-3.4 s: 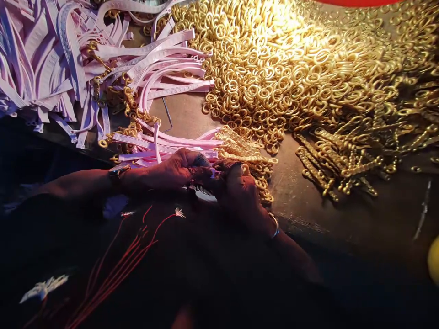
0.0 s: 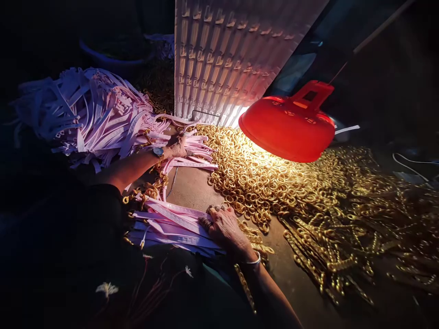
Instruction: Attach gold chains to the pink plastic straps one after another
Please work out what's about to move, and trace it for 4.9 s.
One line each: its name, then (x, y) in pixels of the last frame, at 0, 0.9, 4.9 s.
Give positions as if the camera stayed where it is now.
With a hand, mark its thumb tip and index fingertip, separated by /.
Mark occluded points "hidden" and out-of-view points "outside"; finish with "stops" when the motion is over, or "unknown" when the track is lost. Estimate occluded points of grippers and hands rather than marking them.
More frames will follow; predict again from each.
bunch of pink straps: (192, 151) (191, 152) (203, 150)
left hand: (194, 156)/(187, 140) (179, 162)/(176, 149) (187, 153)/(186, 146)
right hand: (199, 217)/(210, 219) (199, 213)/(208, 214) (271, 165)/(272, 164)

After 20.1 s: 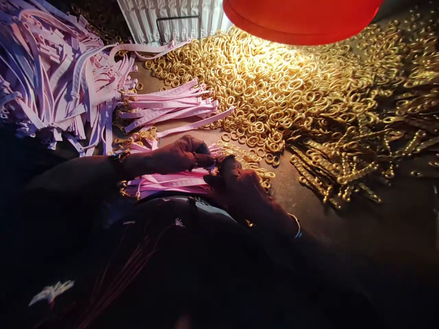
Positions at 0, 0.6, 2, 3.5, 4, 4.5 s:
pink plastic strap: (155, 146) (158, 162) hidden hidden hidden hidden
pink plastic strap: (192, 125) (192, 125) (192, 125) (172, 136) (167, 128) (162, 140)
gold chain: (218, 166) (214, 182) hidden hidden hidden hidden
gold chain: hidden hidden (331, 147) (211, 122) (199, 120) (215, 126)
left hand: (218, 162)/(207, 164) (212, 182)/(203, 188) (179, 156)/(174, 163) (217, 131)/(208, 133) (220, 110)/(220, 109) (224, 123)/(219, 125)
right hand: (206, 175)/(215, 168) (202, 186)/(211, 187) (296, 144)/(296, 140) (227, 100)/(225, 100) unknown

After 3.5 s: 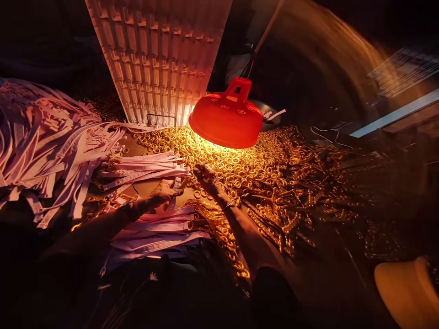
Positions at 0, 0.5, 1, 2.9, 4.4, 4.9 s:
pink plastic strap: (152, 197) (151, 192) (143, 203) hidden (149, 202) (141, 199)
gold chain: (184, 184) (175, 185) (187, 189) (192, 193) (192, 194) (192, 188)
left hand: (189, 192)/(182, 193) (190, 181)/(191, 177) (194, 188)/(191, 188) unknown

